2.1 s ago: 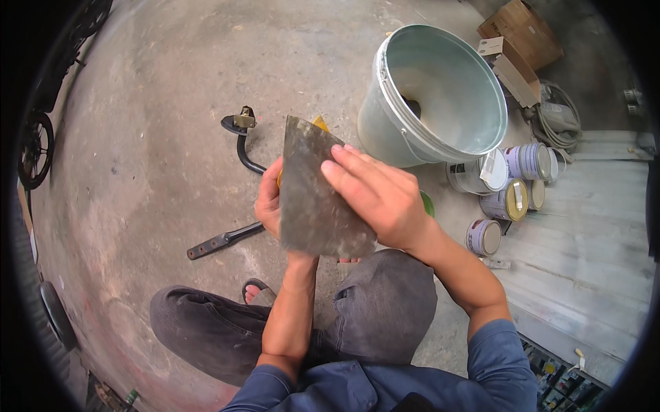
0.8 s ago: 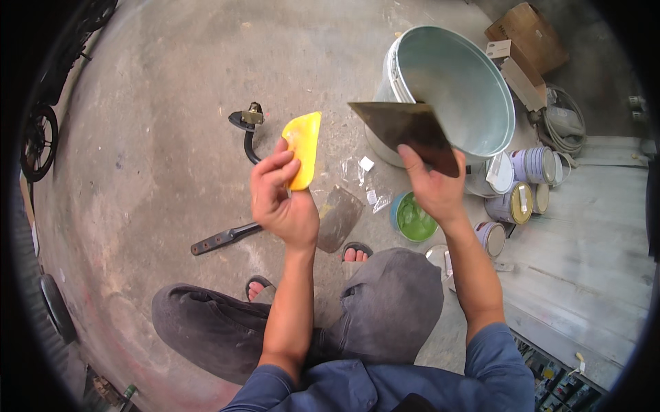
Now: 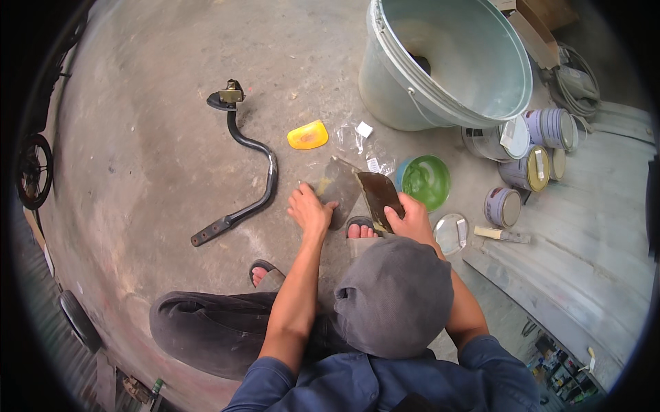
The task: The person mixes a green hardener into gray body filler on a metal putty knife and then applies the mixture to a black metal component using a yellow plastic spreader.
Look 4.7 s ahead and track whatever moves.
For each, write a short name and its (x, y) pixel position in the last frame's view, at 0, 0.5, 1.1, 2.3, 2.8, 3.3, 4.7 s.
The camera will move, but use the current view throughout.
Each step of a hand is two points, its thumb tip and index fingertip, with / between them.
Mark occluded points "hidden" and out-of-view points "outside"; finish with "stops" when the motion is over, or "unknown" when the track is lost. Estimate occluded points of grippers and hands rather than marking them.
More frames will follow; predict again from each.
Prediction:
dark metal putty scraper: (379, 199) (370, 173) (314, 181) (437, 175) (443, 177) (457, 185) (430, 173)
gray metal putty scraper: (338, 190) (324, 209) (195, 227) (378, 193) (413, 192) (401, 183) (512, 226)
left hand: (332, 202)/(309, 187) (329, 180)/(332, 170) (259, 206)/(249, 198) (344, 198)/(349, 191) (371, 191)/(383, 187) (362, 186)/(368, 183) (372, 182)/(376, 164)
right hand: (392, 208)/(393, 197) (382, 171)/(377, 163) (304, 177)/(304, 174) (441, 190)/(445, 182) (442, 186)/(443, 182) (460, 191)/(457, 185) (425, 193)/(405, 176)

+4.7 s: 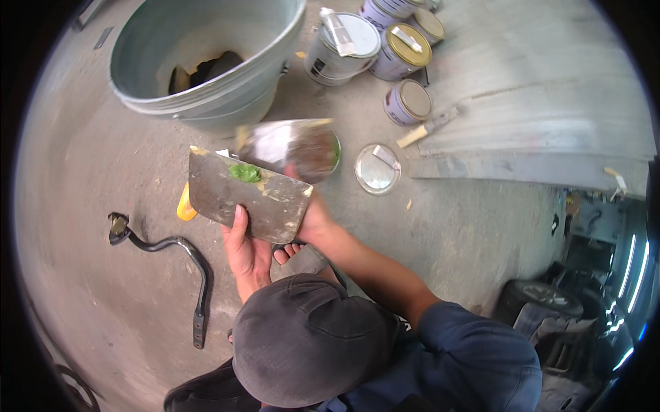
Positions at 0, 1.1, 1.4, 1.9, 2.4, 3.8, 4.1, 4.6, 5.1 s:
dark metal putty scraper: (289, 147) (183, 181) (178, 183) (176, 184) (179, 180) (171, 185) (186, 178) (215, 179) (210, 194)
gray metal putty scraper: (249, 196) (166, 228) (164, 231) (165, 231) (168, 227) (159, 230) (172, 226) (194, 215) (191, 231)
round metal can lid: (377, 169) (375, 169) (369, 156) (310, 151) (300, 153) (363, 123) stops
white hardener tube: (387, 158) (382, 156) (376, 140) (304, 137) (297, 138) (366, 109) (367, 112) (327, 127) (384, 101)
left hand: (236, 209)/(233, 189) (159, 241)/(159, 223) (157, 244)/(158, 224) (157, 245)/(157, 225) (159, 241)/(160, 222) (152, 245)/(153, 225) (162, 237)/(163, 220) (182, 227)/(176, 216) (179, 244)/(180, 228)
right hand: (298, 169)/(273, 170) (393, 179)/(397, 183) (395, 165)/(396, 169) (343, 151)/(346, 153) (313, 174)/(310, 119) (370, 121)/(374, 97) (369, 120)/(374, 110) (338, 111)/(325, 118) (403, 85)/(389, 92)

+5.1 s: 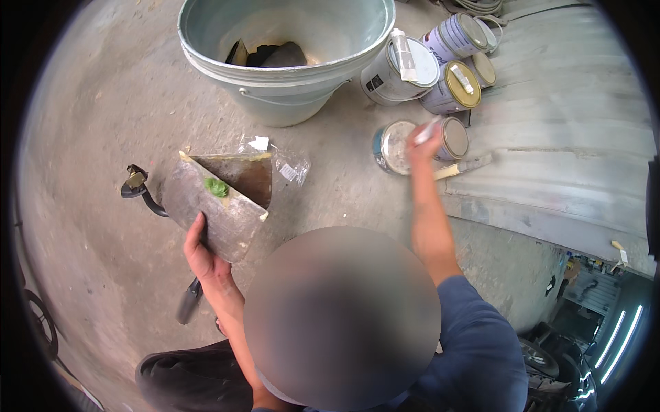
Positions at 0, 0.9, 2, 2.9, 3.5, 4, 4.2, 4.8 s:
dark metal putty scraper: (242, 177) (225, 168) (213, 172) (209, 170) stops
gray metal putty scraper: (213, 208) (205, 207) (194, 210) stops
white hardener tube: (427, 132) (265, 155) (239, 164) (234, 163) (232, 167) (242, 163) (243, 164) (242, 170)
left hand: (198, 217)/(202, 202) (199, 216)/(194, 201) (186, 216)/(182, 201) (185, 214)/(181, 200) (189, 212)/(188, 202) stops
right hand: (449, 121)/(434, 125) (278, 133)/(256, 135) (244, 149)/(235, 143) (235, 163)/(234, 160) (230, 164)/(229, 156) (237, 157)/(238, 147) (238, 157)/(240, 145) (238, 158)/(245, 154)

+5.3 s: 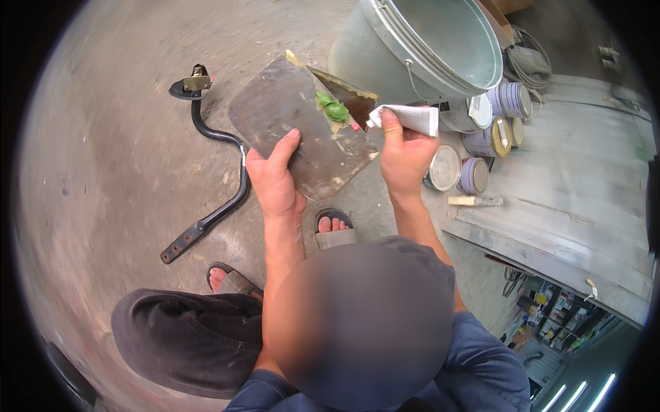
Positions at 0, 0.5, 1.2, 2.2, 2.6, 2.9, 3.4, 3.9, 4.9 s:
dark metal putty scraper: (349, 100) (357, 97) (338, 97) (383, 118) (391, 159) (387, 138) (384, 137) (338, 118) (352, 144)
gray metal putty scraper: (301, 126) (305, 125) (292, 125) (226, 145) (218, 142) (206, 143) (241, 120) (254, 133) (273, 142)
white hardener tube: (404, 118) (408, 120) (443, 140) (462, 167) stops
left hand: (292, 131)/(284, 117) (298, 131)/(291, 115) (274, 132)/(267, 115) (210, 154)/(221, 121) (198, 153)/(206, 121) (187, 158)/(195, 124) (232, 141)/(224, 124) (276, 163)/(257, 138) (280, 155)/(259, 127)
right hand: (386, 109)/(392, 104) (386, 111)/(388, 103) (431, 133)/(432, 133) (390, 137)/(391, 120) (387, 154)/(391, 145) (405, 161)/(404, 161) (396, 142)/(418, 109) (352, 110)/(347, 97) (385, 161)/(369, 145)

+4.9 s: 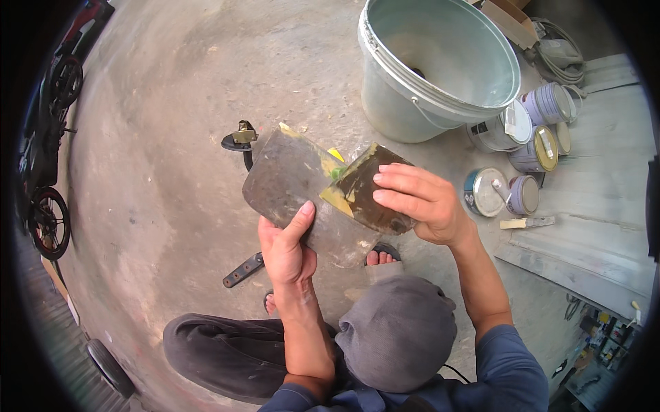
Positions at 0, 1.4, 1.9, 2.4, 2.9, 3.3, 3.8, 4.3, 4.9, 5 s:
dark metal putty scraper: (369, 191) (344, 181) (350, 172) (353, 170) (351, 170) (429, 177) (383, 174) (372, 175) (447, 161) (410, 170)
gray metal putty scraper: (304, 194) (307, 183) (310, 184) (312, 185) (322, 189) (304, 184) (325, 186) (326, 189) (317, 176) (323, 182)
left hand: (309, 205)/(292, 181) (316, 198)/(319, 192) (315, 199)/(313, 192) (315, 200)/(313, 192) (314, 196)/(300, 175) (291, 202)/(280, 180) (332, 214)/(325, 191) (323, 199)/(306, 175) (322, 200)/(308, 186) (335, 201)/(325, 189)
right hand: (405, 202)/(381, 191) (368, 212)/(354, 190) (382, 198)/(368, 175) (378, 195)/(368, 175) (394, 182)/(375, 162) (438, 184)/(430, 171) (406, 156)/(388, 152) (409, 190)/(397, 174) (453, 169)/(448, 160) (432, 158)/(427, 149)

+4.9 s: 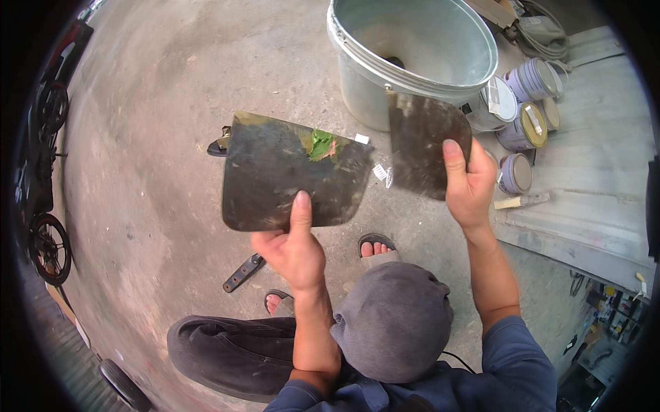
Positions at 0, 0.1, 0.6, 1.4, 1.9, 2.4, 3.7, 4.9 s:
dark metal putty scraper: (425, 144) (387, 157) (331, 171) (325, 173) (331, 163) (333, 164) (371, 145) (363, 161)
gray metal putty scraper: (294, 173) (300, 178) (303, 176) (303, 177) (304, 178) (304, 177) (299, 178) (313, 172)
left hand: (301, 196)/(286, 184) (314, 196)/(303, 185) (312, 191)/(307, 182) (309, 191)/(301, 181) (311, 192)/(302, 183) (312, 192)/(303, 183) (298, 202)/(298, 181) (324, 190)/(315, 180)
right hand: (431, 151)/(426, 143) (407, 143)/(402, 134) (353, 198)/(342, 173) (360, 190)/(340, 171) (367, 184)/(347, 166) (373, 187)/(353, 168) (410, 121)/(389, 113) (378, 176)/(366, 151)

